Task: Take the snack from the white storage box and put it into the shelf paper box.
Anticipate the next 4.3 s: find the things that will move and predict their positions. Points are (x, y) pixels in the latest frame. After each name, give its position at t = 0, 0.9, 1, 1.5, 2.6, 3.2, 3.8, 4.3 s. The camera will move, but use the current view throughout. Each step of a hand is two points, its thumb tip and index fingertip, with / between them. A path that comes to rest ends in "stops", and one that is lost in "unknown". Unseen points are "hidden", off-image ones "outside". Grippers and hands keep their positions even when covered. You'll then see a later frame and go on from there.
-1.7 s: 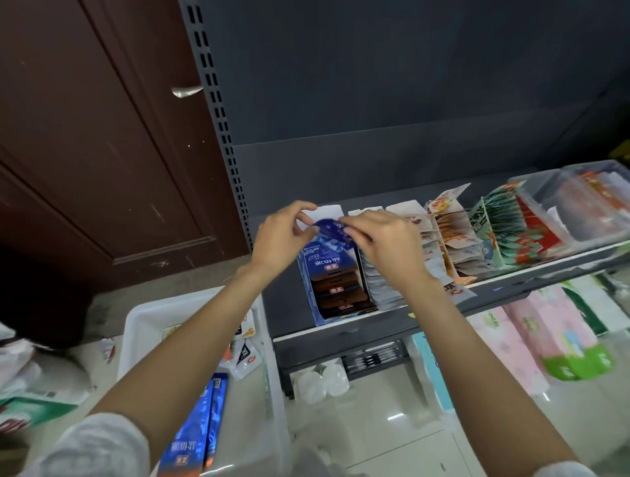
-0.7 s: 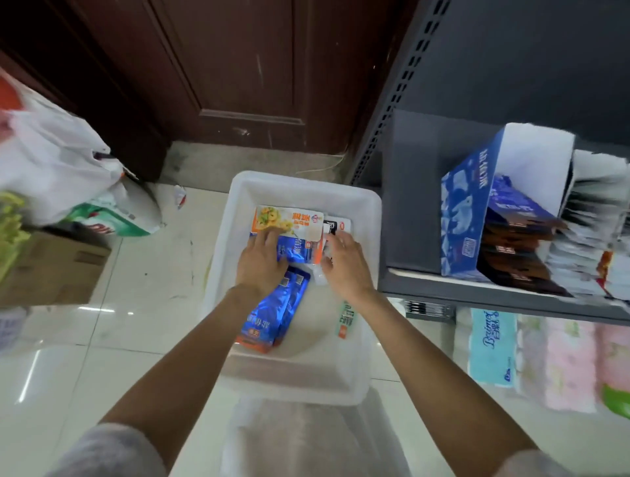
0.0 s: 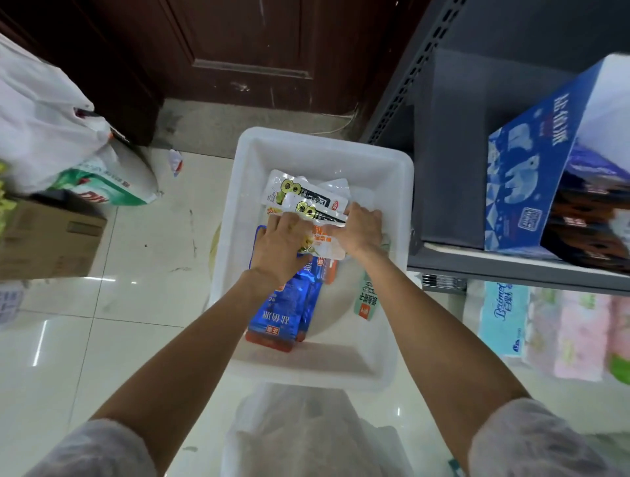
white and orange shrimp snack packet: (300, 234) (357, 261) (367, 262) (389, 289) outside outside outside hidden
white kelp snack packet with black label: (303, 192) (330, 219) (333, 218) (322, 226) outside outside outside outside
white kelp snack packet with black label: (317, 211) (349, 225) (339, 232) (352, 236) outside outside outside outside
left hand: (309, 252)/(310, 220) (359, 254)/(369, 215) (362, 248)/(366, 218) (346, 241)/(342, 210) outside outside outside outside
right hand: (319, 223)/(343, 214) (376, 225)/(370, 217) (383, 212)/(390, 179) (388, 254)/(420, 214) outside outside outside outside

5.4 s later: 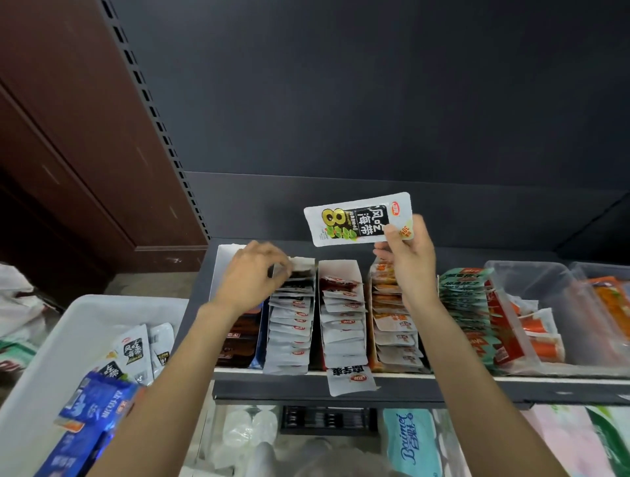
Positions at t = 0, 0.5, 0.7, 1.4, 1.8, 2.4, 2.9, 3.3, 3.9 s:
white kelp snack packet with black label: (299, 266) (293, 285) (293, 285) hidden hidden hidden hidden hidden hidden
white kelp snack packet with black label: (358, 219) (293, 252) (288, 269) (293, 266) (293, 266) hidden hidden hidden hidden
blue snack pouch: (71, 452) (71, 452) (71, 452) (71, 452) (71, 452) (85, 450) (60, 425) (23, 397) (54, 329)
blue snack pouch: (101, 401) (101, 401) (101, 401) (101, 401) (101, 401) (105, 401) (100, 400) (87, 374) (153, 426)
left hand: (290, 264)/(293, 264) (281, 279)/(285, 281) (279, 286)/(285, 279) (133, 407)/(139, 402) (56, 441)/(48, 419) (83, 456)/(76, 405) (39, 422)/(57, 424) (24, 384)/(5, 412) (50, 317)/(57, 323)
right hand: (390, 224)/(390, 218) (307, 229)/(302, 223) (296, 258)/(286, 252) (201, 385)/(192, 373) (108, 429)/(102, 405) (109, 423)/(124, 379) (124, 394)/(111, 389) (107, 362)/(105, 374) (166, 409)/(187, 398)

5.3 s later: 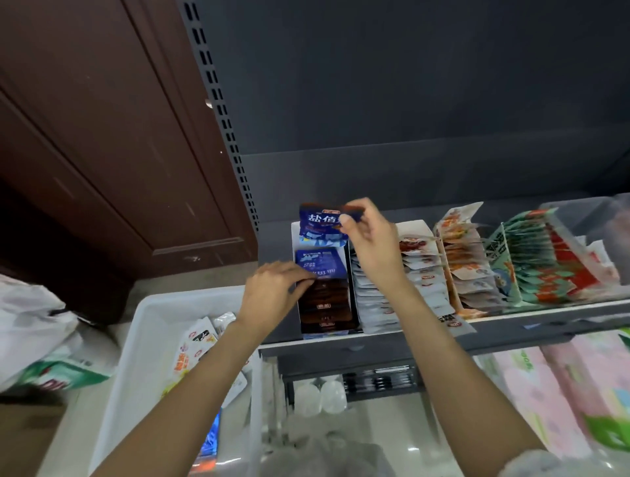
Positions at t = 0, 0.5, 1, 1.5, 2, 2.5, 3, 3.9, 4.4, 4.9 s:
blue snack pouch: (321, 266) (325, 273) (317, 278) hidden hidden hidden hidden hidden hidden hidden
blue snack pouch: (326, 224) (302, 242) (314, 260) (320, 267) (320, 267) (320, 267) (320, 267) (320, 267) (320, 267) hidden
stack of blue snack pouches: (208, 441) (208, 441) (208, 441) (208, 441) (214, 416) (208, 420) (166, 376) (181, 376) (386, 398) (353, 308)
white kelp snack packet with black label: (203, 357) (203, 357) (203, 357) (203, 357) (210, 368) (217, 345) (220, 363) (248, 381) (442, 424) (518, 261)
white kelp snack packet with black label: (199, 338) (199, 338) (199, 338) (199, 338) (199, 338) (204, 343) (202, 329) (190, 372) (416, 392) (368, 306)
left hand: (309, 281)/(309, 277) (302, 290)/(305, 283) (303, 289)/(302, 278) (173, 361)/(167, 353) (208, 425)/(177, 405) (177, 425)/(175, 415) (151, 398)/(143, 367) (181, 381)/(169, 347) (411, 400)/(404, 362) (361, 298)/(349, 283)
right hand: (344, 215)/(345, 210) (311, 221)/(312, 222) (338, 255)/(334, 248) (219, 351)/(205, 339) (208, 367)/(219, 339) (220, 355)/(232, 346) (210, 363)/(218, 349) (253, 379)/(255, 359) (453, 402)/(489, 379) (567, 281)/(570, 270)

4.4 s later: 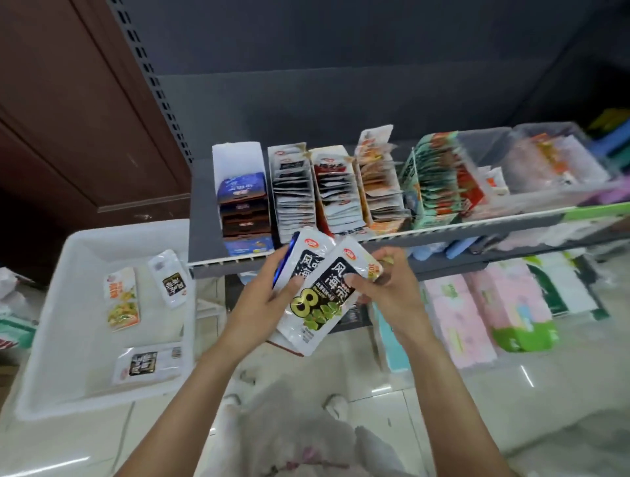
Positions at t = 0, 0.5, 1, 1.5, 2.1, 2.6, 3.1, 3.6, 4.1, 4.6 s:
stack of blue snack pouches: (285, 280) (261, 203) (226, 158) (222, 148) (226, 162) (227, 173) (232, 173) (234, 171) (236, 174) (234, 160)
white kelp snack packet with black label: (328, 295) (398, 161) (295, 117) (290, 128) (283, 142) (283, 142) hidden hidden hidden hidden
white kelp snack packet with black label: (303, 268) (269, 203) (259, 183) (256, 168) (328, 77) (283, 118) (283, 131) (283, 131) (283, 131) hidden
left hand: (299, 275)/(295, 245) (260, 195)/(251, 183) (256, 180)/(220, 159) (250, 163)/(219, 148) (217, 151)/(208, 142) (220, 166)/(207, 149) (223, 162)/(205, 148) (205, 168)/(217, 168) (227, 202)/(229, 193) (222, 171)/(221, 159)
right hand: (339, 279)/(366, 256) (432, 172)/(433, 162) (311, 91)/(303, 82) (291, 127)/(271, 97) (339, 88)/(352, 79) (282, 108)/(278, 107) (291, 118)/(273, 104) (262, 166)/(240, 151) (239, 146)/(228, 143) (237, 140)/(229, 127)

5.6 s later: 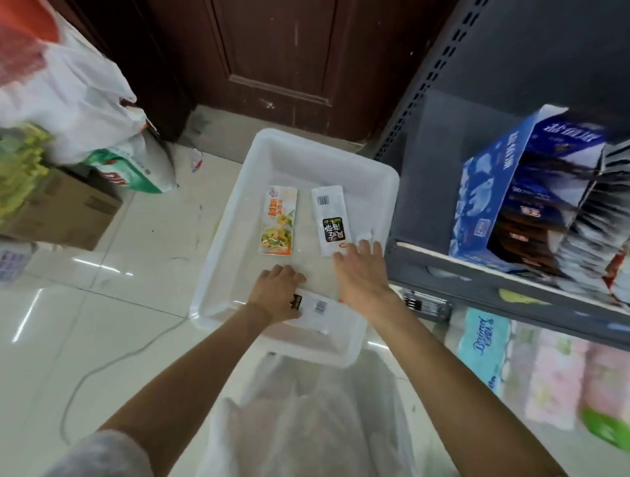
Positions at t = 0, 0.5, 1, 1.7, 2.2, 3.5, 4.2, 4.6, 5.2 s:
mint green snack packet: hidden hidden (314, 206) (351, 243) (500, 334) outside outside outside outside
white kelp snack packet with black label: (332, 220) (329, 216) (326, 198) (343, 206) (450, 271) outside outside outside outside
white kelp snack packet with black label: (308, 308) (294, 265) (293, 234) (284, 229) (451, 288) outside outside outside outside
white and orange shrimp snack packet: (279, 220) (279, 220) (286, 208) (280, 199) (438, 244) outside outside outside outside
left hand: (300, 306)/(304, 274) (281, 275)/(278, 254) (290, 244)/(267, 205) (285, 221)/(286, 203) (458, 302)/(431, 259) outside outside outside outside
right hand: (346, 274)/(338, 251) (333, 254)/(328, 241) (313, 213)/(352, 198) (347, 241)/(376, 215) (500, 335)/(557, 305) outside outside outside outside

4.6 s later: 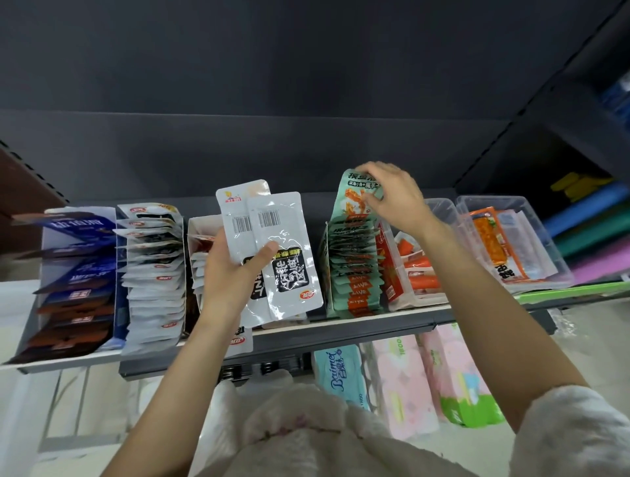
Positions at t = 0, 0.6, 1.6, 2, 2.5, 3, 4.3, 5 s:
mint green snack packet: (355, 197) (346, 219) (351, 224) hidden hidden hidden hidden hidden
white kelp snack packet with black label: (285, 255) (285, 263) (281, 284) (240, 189) (151, 170) (138, 213) hidden hidden
white kelp snack packet with black label: (248, 262) (249, 268) (250, 298) (72, 274) (35, 247) (40, 241) (146, 190) hidden
white and orange shrimp snack packet: (243, 207) (244, 213) (233, 247) (16, 207) outside outside (134, 261) (130, 213)
left hand: (276, 241)/(261, 217) (277, 248)/(262, 223) (246, 269)/(246, 251) (62, 245)/(55, 243) (10, 214)/(18, 209) (19, 210)/(20, 208) (135, 248)/(144, 242) (112, 188)/(124, 199)
right hand: (365, 194)/(355, 173) (354, 212)/(345, 214) (326, 311)/(285, 287) (281, 194)/(287, 178) (184, 145)/(173, 132) (146, 206)/(140, 183) (157, 176)/(160, 159) (161, 197)/(169, 171)

